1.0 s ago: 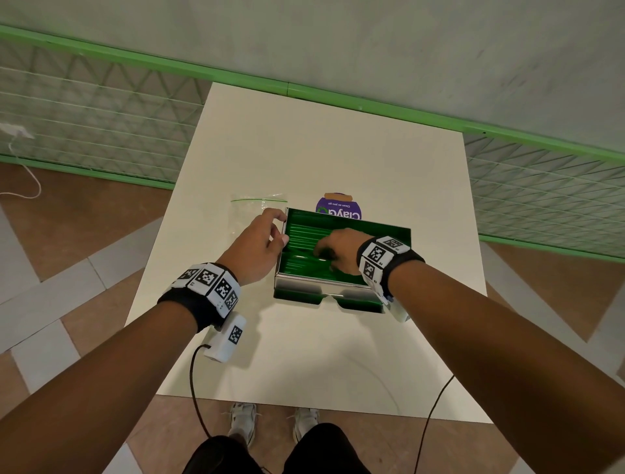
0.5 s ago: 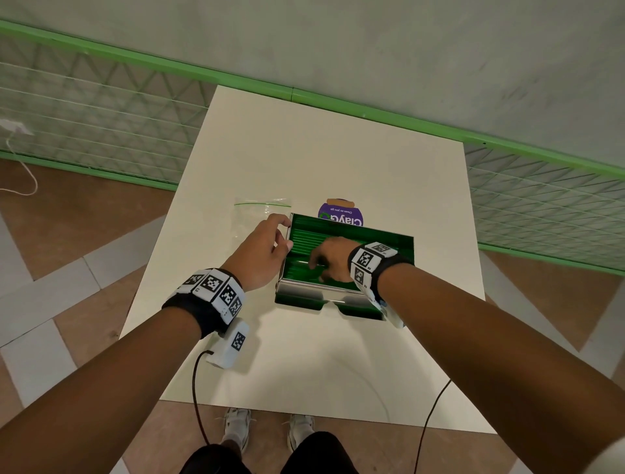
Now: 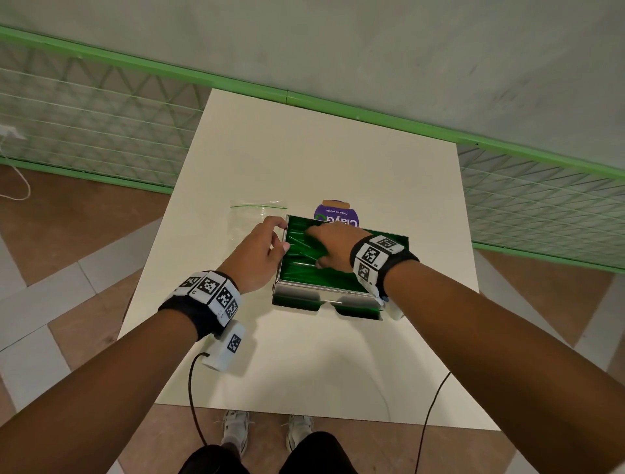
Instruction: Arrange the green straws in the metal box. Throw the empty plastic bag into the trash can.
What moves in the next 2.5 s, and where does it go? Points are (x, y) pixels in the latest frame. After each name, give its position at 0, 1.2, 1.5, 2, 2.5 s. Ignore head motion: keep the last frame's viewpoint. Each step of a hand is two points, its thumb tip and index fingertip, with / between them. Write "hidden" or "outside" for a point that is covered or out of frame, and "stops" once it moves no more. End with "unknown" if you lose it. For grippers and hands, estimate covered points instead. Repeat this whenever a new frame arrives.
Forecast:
left hand: (286, 242)/(288, 227) (285, 243)/(288, 226) (286, 242)/(288, 227) (287, 240)/(288, 226) (267, 251)/(231, 218)
right hand: (317, 267)/(311, 235) (336, 270)/(340, 265) (338, 258)/(338, 249) (343, 264)/(340, 262) (322, 243)/(320, 250)

